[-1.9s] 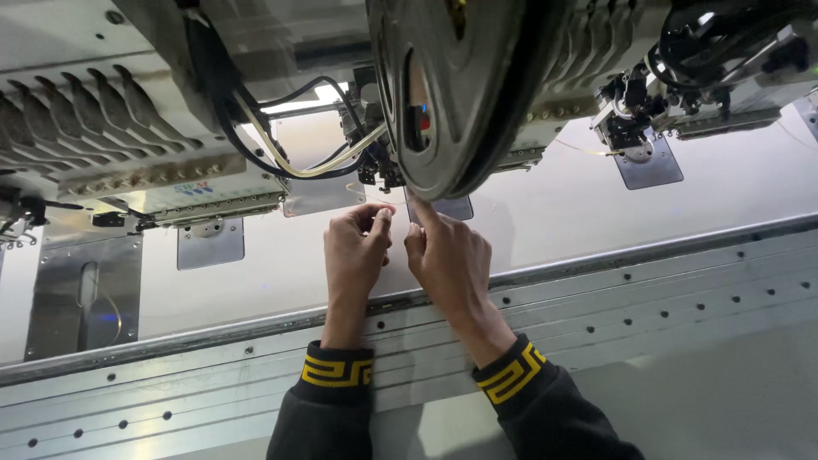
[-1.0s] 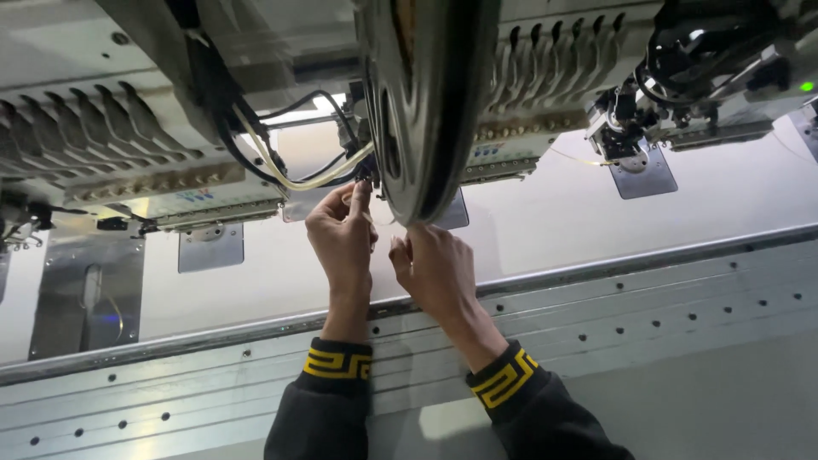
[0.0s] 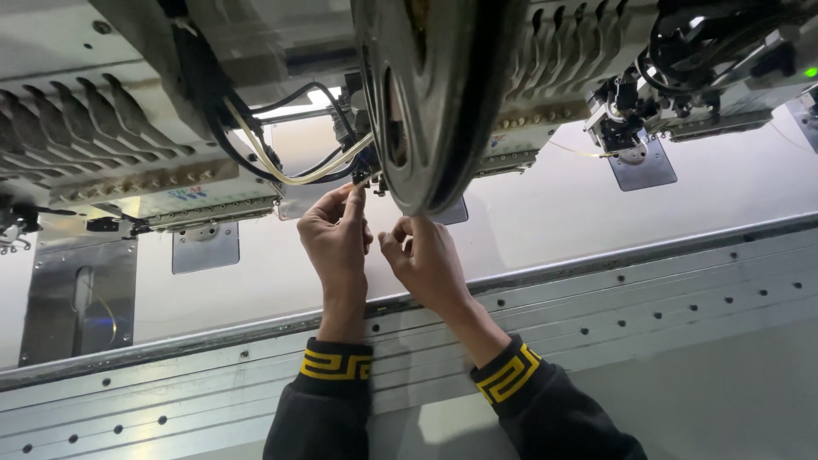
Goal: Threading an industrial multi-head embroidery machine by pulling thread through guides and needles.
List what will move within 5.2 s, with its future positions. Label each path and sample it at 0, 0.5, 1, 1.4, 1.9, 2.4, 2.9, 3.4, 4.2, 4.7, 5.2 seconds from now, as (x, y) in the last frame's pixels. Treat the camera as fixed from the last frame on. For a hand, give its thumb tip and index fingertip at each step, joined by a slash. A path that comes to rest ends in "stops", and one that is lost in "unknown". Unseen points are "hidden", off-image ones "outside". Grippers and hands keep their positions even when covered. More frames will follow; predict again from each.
left hand: (361, 189)/(362, 188) (362, 189)/(366, 188) (372, 197)/(372, 198) (381, 205)/(388, 206) (396, 205)/(397, 201) (401, 227)/(414, 182) (394, 225)/(411, 183) (402, 224)/(414, 183) (388, 218)/(400, 200) (376, 213)/(390, 203) (365, 205)/(372, 207)
right hand: (384, 228)/(392, 241) (374, 246)/(381, 185) (406, 215)/(405, 202) (415, 184)/(420, 191) (414, 187)/(418, 196) (419, 186)/(422, 197) (419, 182)/(423, 192) (420, 184)/(422, 192) (427, 187)/(430, 194) (440, 209)/(429, 217) (437, 200)/(435, 197)

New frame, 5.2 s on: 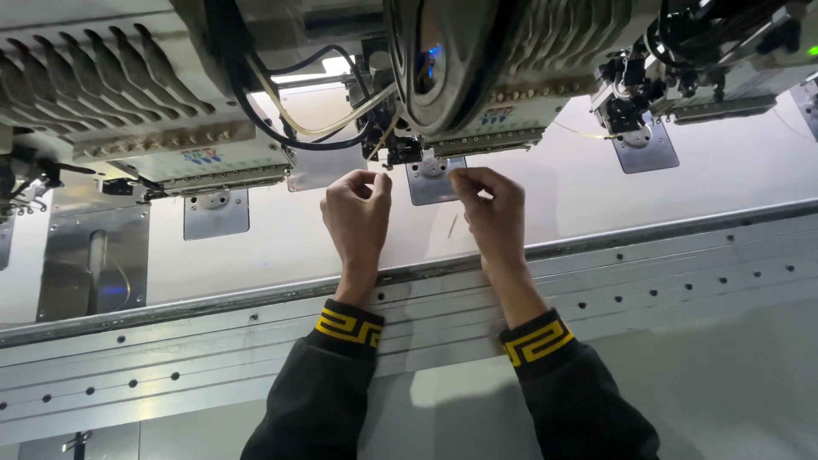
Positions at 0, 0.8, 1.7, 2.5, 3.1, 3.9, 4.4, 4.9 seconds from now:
left hand: (382, 180)/(388, 182) (371, 177)/(376, 168) (403, 178)/(400, 178) (430, 163)/(437, 176) (438, 186)/(443, 188) (477, 237)/(472, 236) (447, 200)/(445, 193) (450, 217)/(464, 212)
right hand: (454, 175)/(451, 173) (385, 191)/(387, 161) (466, 187)/(454, 181) (479, 190)/(467, 180) (475, 191)/(461, 183) (458, 196)/(451, 190) (465, 231)/(452, 226) (488, 206)/(476, 199)

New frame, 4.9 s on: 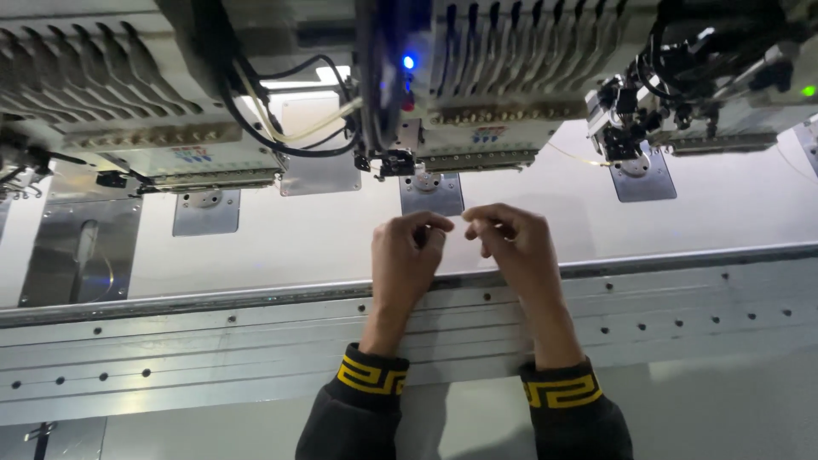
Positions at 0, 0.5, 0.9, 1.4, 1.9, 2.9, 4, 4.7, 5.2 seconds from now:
left hand: (438, 231)/(452, 227) (467, 264)/(471, 261) (469, 273)/(469, 272) (467, 266)/(452, 279) (468, 273)/(451, 279) (455, 231)/(471, 226) (504, 224)/(519, 218) (498, 224)/(512, 215) (492, 211)/(503, 204)
right hand: (476, 223)/(464, 216) (449, 201)/(437, 191) (457, 186)/(439, 181) (456, 187)/(438, 182) (451, 187)/(441, 183) (512, 196)/(510, 190) (504, 173)/(501, 175) (516, 205)/(508, 206) (526, 247)/(517, 244)

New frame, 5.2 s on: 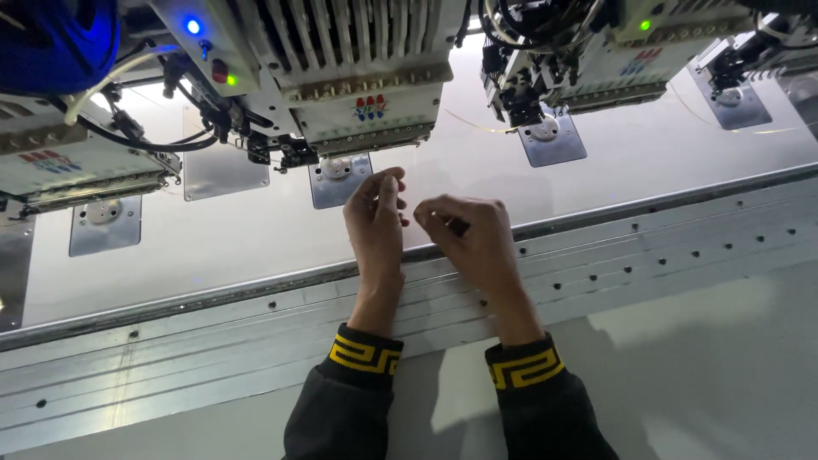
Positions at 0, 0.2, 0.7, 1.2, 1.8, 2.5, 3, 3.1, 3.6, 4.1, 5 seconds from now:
left hand: (390, 182)/(402, 173) (407, 180)/(415, 174) (425, 194)/(438, 185) (432, 209)/(446, 204) (413, 203)/(425, 187) (452, 231)/(454, 228) (452, 226)/(457, 224) (449, 224)/(457, 224) (447, 221)/(454, 219) (443, 230)/(439, 237) (428, 203)/(438, 205)
right hand: (420, 211)/(411, 209) (411, 241)/(407, 243) (460, 177)/(450, 172) (449, 182)/(435, 178) (443, 218)/(431, 232) (442, 180)/(416, 177) (439, 152)/(415, 154) (439, 151)/(414, 150) (436, 151)/(416, 146) (427, 153)/(416, 153) (433, 151)/(424, 129)

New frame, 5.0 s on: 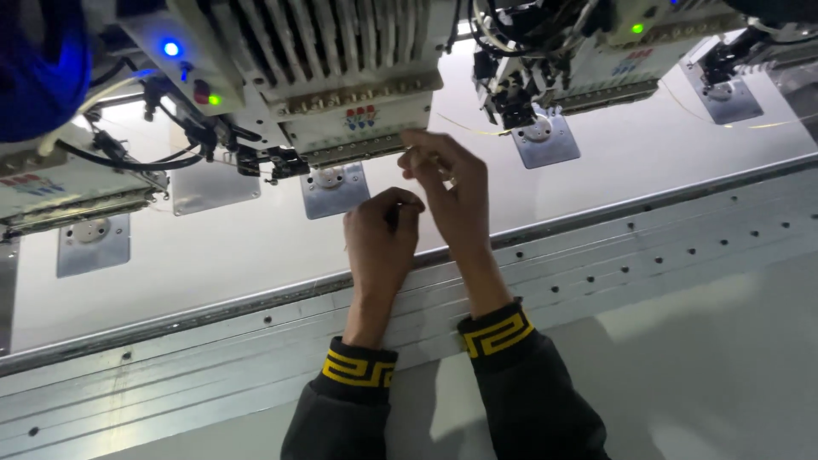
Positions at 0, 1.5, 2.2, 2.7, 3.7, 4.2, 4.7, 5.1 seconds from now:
thin gold sequin strip: (473, 128) (348, 186) (274, 171) (288, 170) (307, 172) (296, 170) (297, 174) (279, 172)
left hand: (412, 208)/(423, 210) (351, 205)/(340, 191) (308, 184)/(313, 193) (302, 179)/(308, 189) (315, 181)/(321, 190) (295, 182)/(303, 184) (310, 179)/(318, 188) (291, 167)/(301, 178)
right hand: (414, 157)/(403, 135) (343, 182)/(348, 174) (323, 210)/(322, 219) (345, 178)/(344, 176) (331, 183)/(330, 187) (333, 174)/(333, 180) (324, 178)/(323, 184) (342, 175)/(330, 158)

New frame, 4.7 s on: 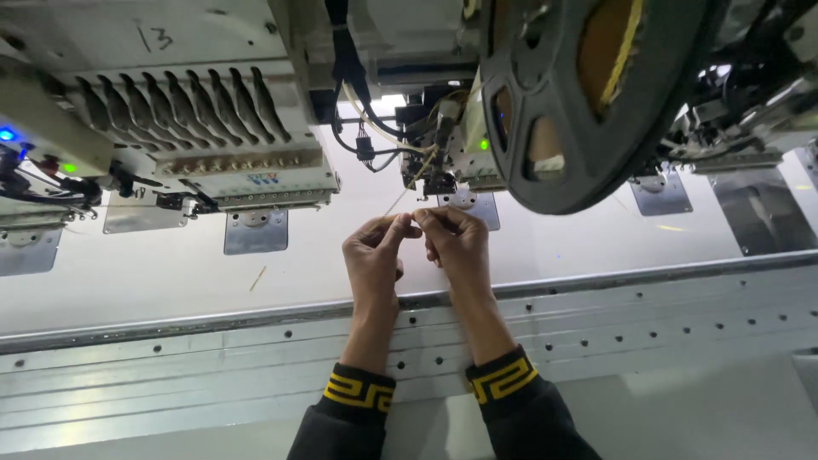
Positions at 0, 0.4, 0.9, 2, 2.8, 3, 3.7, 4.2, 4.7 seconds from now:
thin gold sequin strip: (394, 204) (376, 200) (374, 190) (376, 187) (371, 189) (370, 189) (375, 188) stops
left hand: (407, 212)/(411, 220) (389, 197)/(395, 208) (385, 194)/(391, 200) (386, 190)/(393, 196) (381, 193)/(387, 198) (382, 194)/(388, 196) (386, 188)/(393, 196) (391, 187)/(397, 197) (392, 183)/(396, 196)
right hand: (418, 211)/(414, 216) (435, 212)/(426, 194) (433, 220)/(419, 198) (427, 231)/(413, 203) stops

